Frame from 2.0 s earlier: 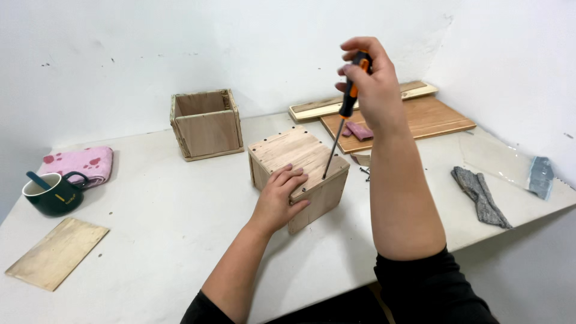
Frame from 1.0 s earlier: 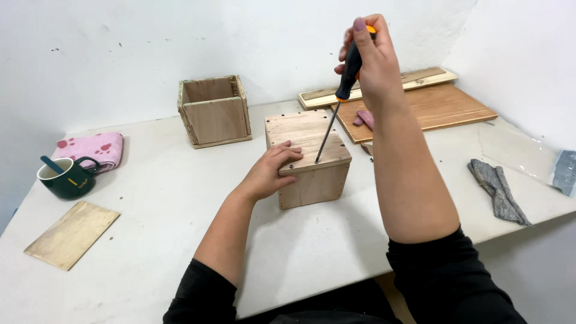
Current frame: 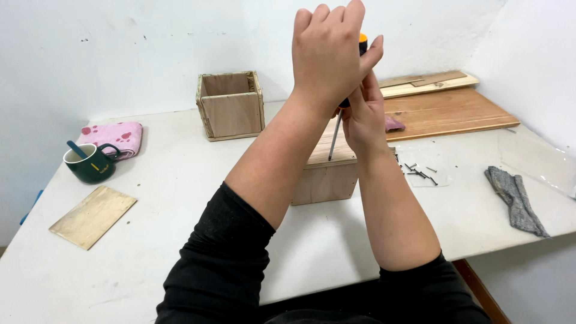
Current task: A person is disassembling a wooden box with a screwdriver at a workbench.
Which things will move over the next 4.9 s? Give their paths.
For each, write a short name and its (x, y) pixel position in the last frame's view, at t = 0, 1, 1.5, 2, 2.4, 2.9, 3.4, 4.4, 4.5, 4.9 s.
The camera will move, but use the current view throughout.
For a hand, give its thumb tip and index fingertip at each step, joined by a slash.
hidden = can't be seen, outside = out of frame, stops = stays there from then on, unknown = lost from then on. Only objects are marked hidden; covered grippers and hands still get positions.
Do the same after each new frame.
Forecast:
black and orange screwdriver: (345, 103) (346, 93) (348, 91) (337, 96) (346, 89) (346, 88) (347, 85) (347, 84) (339, 88) (347, 88)
left hand: (376, 39)/(351, 33) (374, 60)/(346, 37) (372, 52)/(344, 34) (380, 43)/(348, 36) (371, 47)/(381, 19) (369, 44)/outside (366, 43)/(377, 1) (361, 42)/(378, 5) (374, 42)/(360, 27) (380, 58)/(370, 28)
right hand: (346, 78)/(348, 68) (349, 82)/(348, 77) (339, 83)/(349, 83) (340, 87)/(348, 88) (352, 85)/(340, 85) (355, 83)/(342, 74) (352, 86)/(341, 78) (357, 80)/(340, 87) (353, 81)/(337, 85) (360, 82)/(341, 86)

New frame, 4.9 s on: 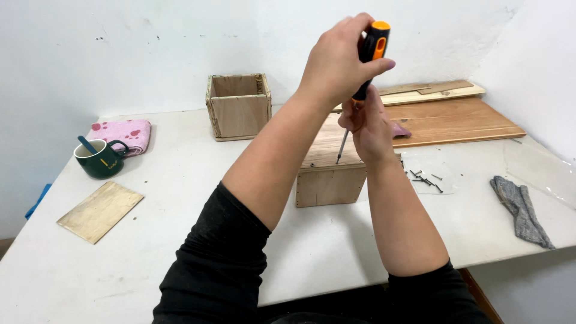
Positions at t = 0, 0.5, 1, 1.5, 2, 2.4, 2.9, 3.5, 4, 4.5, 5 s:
black and orange screwdriver: (359, 95) (416, 91) (341, 151) (338, 150) (330, 147) (336, 145) (326, 145) (358, 133) (419, 154) (402, 104) (380, 103)
left hand: (394, 67)/(385, 37) (323, 144)/(324, 143) (311, 160)/(312, 159) (315, 158)/(303, 159) (313, 161)/(300, 164) (312, 164)/(310, 160) (312, 157)/(302, 167) (348, 193)/(341, 193) (402, 200)/(418, 184) (346, 175)/(343, 155) (345, 167)/(343, 150)
right hand: (372, 90)/(352, 93) (420, 98)/(406, 86) (334, 160)/(341, 158) (335, 159)/(335, 153) (337, 158)/(338, 151) (334, 157)/(341, 157) (333, 157)/(332, 153) (361, 148)/(360, 142) (412, 165)/(420, 163) (418, 111)/(386, 113) (395, 103)/(367, 122)

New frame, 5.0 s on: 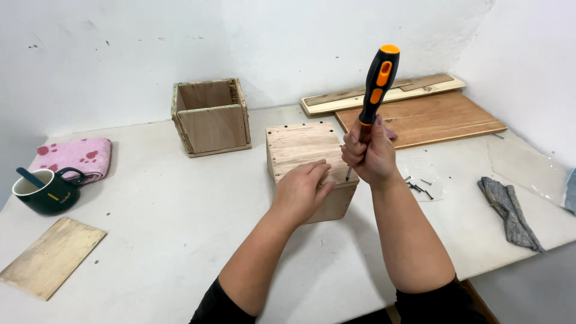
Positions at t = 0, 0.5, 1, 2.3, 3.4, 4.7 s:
black and orange screwdriver: (367, 116) (376, 117) (399, 99) (377, 118) (372, 114) (377, 112)
left hand: (333, 186)/(329, 166) (395, 81)/(405, 30) (425, 86)/(400, 57) (426, 66)/(388, 49) (405, 85)/(420, 55) (417, 79)/(412, 47)
right hand: (385, 116)/(355, 137) (386, 121)/(364, 149) (372, 98)/(387, 69) (387, 94)/(372, 92) (389, 106)/(361, 107) (387, 102)/(364, 110)

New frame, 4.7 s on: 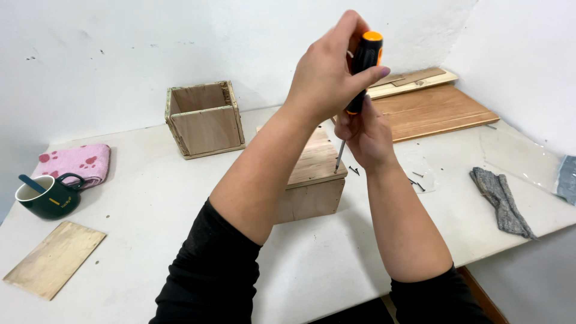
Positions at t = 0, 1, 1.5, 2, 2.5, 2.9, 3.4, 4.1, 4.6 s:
black and orange screwdriver: (355, 105) (364, 94) (355, 105) (332, 81) (292, 116) (232, 185) (233, 226) (139, 243) (215, 233)
plywood box with screwed top: (309, 174) (309, 174) (309, 174) (309, 174) (309, 174) (309, 174) (309, 174) (302, 168) (299, 166)
square plywood panel with screw holes: (309, 201) (309, 201) (309, 201) (309, 201) (309, 201) (309, 201) (310, 210) (209, 230) (218, 228)
small black screw: (336, 171) (334, 170) (335, 170) (336, 170) (337, 169) (342, 160) (356, 174) hidden hidden
left hand: (388, 72)/(381, 42) (384, 63)/(378, 16) (390, 58)/(363, 29) (357, 39)/outside (297, 75)/(270, 36) (240, 145)/(234, 120) (274, 215)/(271, 206) (184, 202)/(174, 200) (269, 207)/(250, 181)
right hand: (366, 96)/(344, 105) (361, 101)/(359, 90) (346, 109)/(355, 101) (334, 157)/(342, 162) (343, 170)/(337, 170) (350, 166)/(341, 164) (360, 177)/(359, 171) (282, 203)/(301, 196) (283, 218)/(288, 207)

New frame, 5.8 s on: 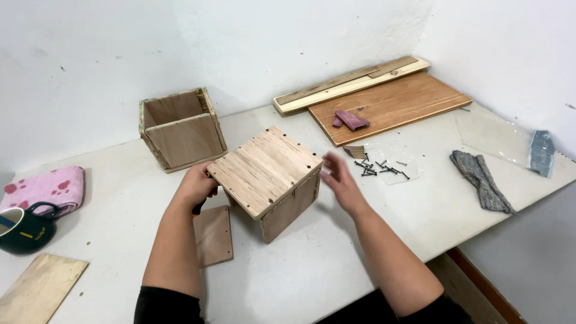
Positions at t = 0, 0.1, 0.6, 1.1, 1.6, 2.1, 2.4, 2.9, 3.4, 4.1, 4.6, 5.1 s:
black and orange screwdriver: (197, 207) (200, 200) (212, 161) (240, 153) (245, 154) (254, 151) (248, 147) (246, 142) (234, 147) (221, 149) (221, 146) (223, 142)
plywood box with screwed top: (269, 182) (270, 181) (282, 193) (282, 193) (282, 193) (282, 193) (282, 193) (282, 193) (277, 192) (274, 194) stops
small black screw: hidden hidden (256, 210) (256, 210) (254, 208) (254, 208) (252, 211) (252, 211) (251, 211) (247, 213) stops
left hand: (221, 183)/(226, 173) (222, 175)/(228, 168) (228, 161)/(235, 146) (241, 77)/(239, 95) (257, 81)/(252, 101) (252, 101)/(273, 76) (249, 109)/(261, 77) (222, 176)/(205, 164) (244, 190)/(250, 183) (243, 189)/(249, 182) (240, 190)/(251, 188) (240, 190)/(251, 187)
right hand: (316, 173)/(335, 152) (305, 191)/(313, 173) (349, 193)/(345, 182) (246, 191)/(236, 178) (246, 172)/(245, 184) (248, 173)/(240, 185) (247, 152)/(253, 108) (229, 112)/(235, 100) (275, 89)/(235, 125) (219, 67)/(201, 113) (214, 55)/(240, 95) (205, 69)/(226, 93)

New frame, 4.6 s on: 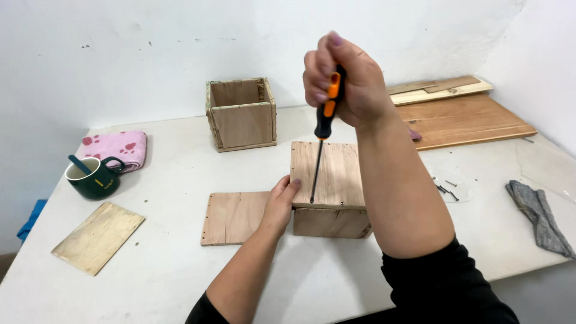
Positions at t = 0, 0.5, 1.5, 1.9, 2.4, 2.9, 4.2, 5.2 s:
black and orange screwdriver: (323, 129) (318, 126) (327, 127) (328, 134) (319, 136) (324, 134) (306, 117) hidden
plywood box with screwed top: (331, 189) (331, 189) (331, 190) (326, 198) (326, 198) (335, 199) (341, 181) (358, 190)
small black screw: (311, 201) (310, 201) (310, 203) (308, 203) (307, 204) (309, 206) (318, 187) hidden
left hand: (296, 179)/(305, 179) (296, 178)/(305, 178) (298, 180)/(300, 176) (289, 142)/(283, 123) (348, 90)/(350, 64) (343, 65)/(342, 57) (282, 72)/(291, 89) (348, 60)/(351, 67)
right hand: (345, 39)/(353, 82) (323, 53)/(332, 79) (315, 79)/(320, 52) (349, 89)/(329, 94) (347, 116)/(309, 130) (319, 193)/(317, 167) (322, 162)/(326, 137) (346, 145)/(366, 140)

